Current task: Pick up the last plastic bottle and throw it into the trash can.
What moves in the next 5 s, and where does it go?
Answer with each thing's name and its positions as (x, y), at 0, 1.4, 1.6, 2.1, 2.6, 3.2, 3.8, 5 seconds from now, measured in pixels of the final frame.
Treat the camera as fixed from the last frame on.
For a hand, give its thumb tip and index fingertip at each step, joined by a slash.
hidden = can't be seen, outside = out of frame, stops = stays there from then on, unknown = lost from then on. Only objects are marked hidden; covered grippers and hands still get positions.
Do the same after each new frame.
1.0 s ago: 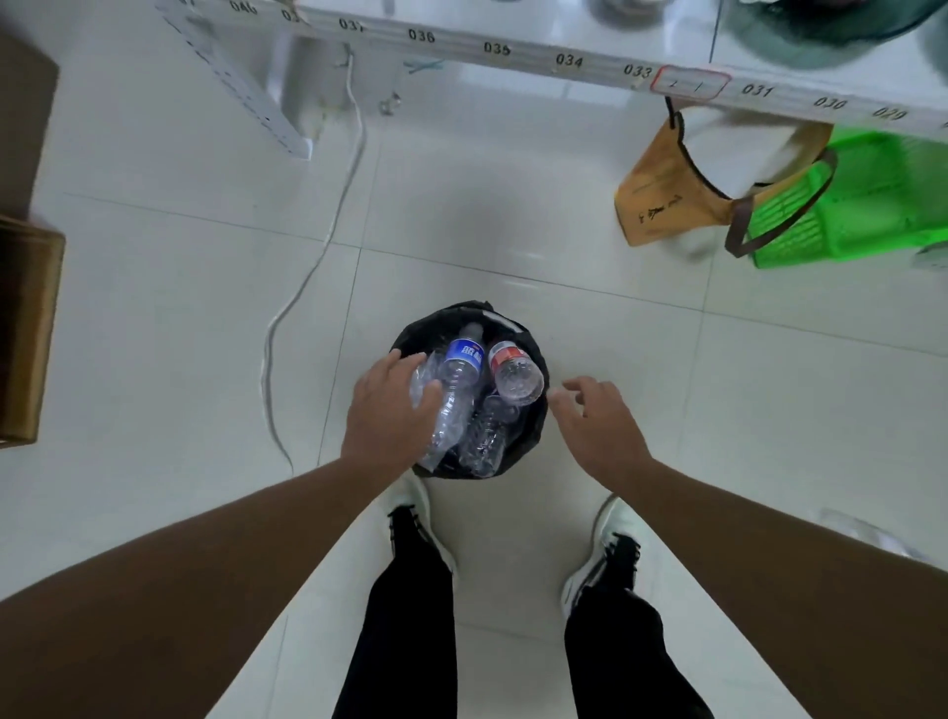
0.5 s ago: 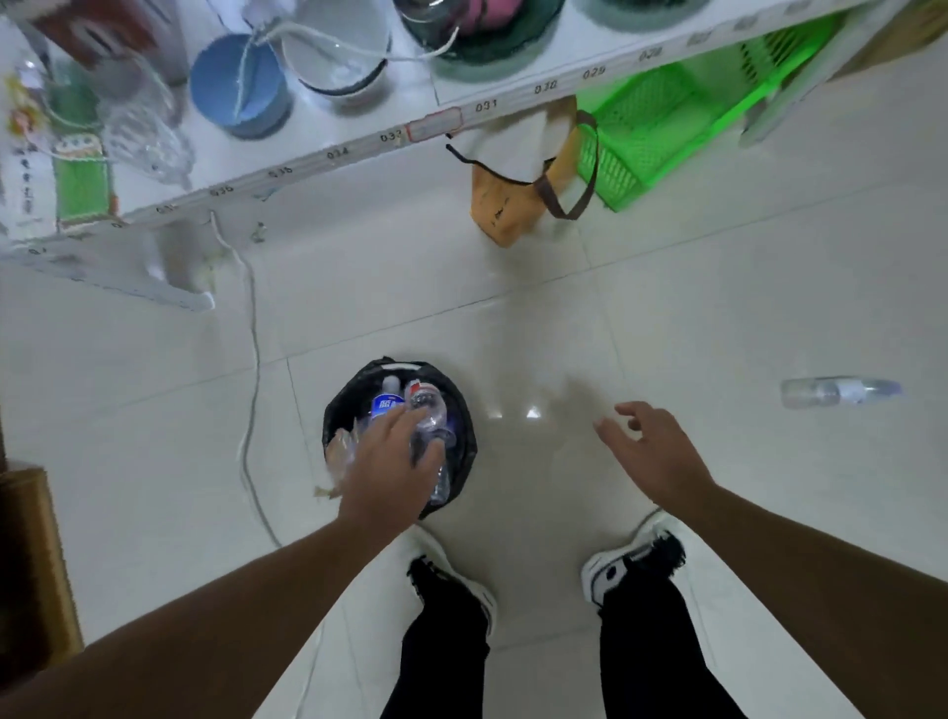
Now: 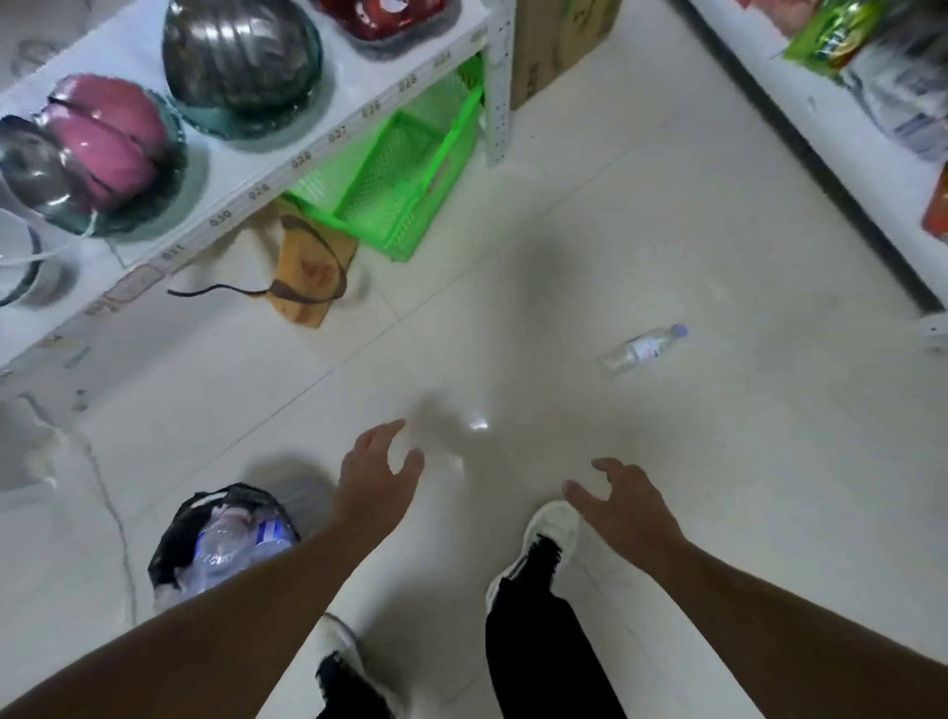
clear plastic bottle with white label: (643, 348) (643, 348) (646, 352) (691, 307) (643, 388) outside (205, 647) (183, 609)
left hand: (415, 452)/(402, 424) (664, 349)/(637, 314) (632, 374)/(623, 348) (661, 332)/(654, 291) (610, 444)/(582, 393) outside (186, 699)/(120, 675) (116, 689)/(103, 662)
right hand: (565, 480)/(587, 463) (695, 341)/(698, 308) (678, 356)/(663, 329) (743, 317)/(730, 279) (697, 405)/(661, 344) outside/(320, 678) (216, 664)/(245, 601) (177, 590)/(217, 562)

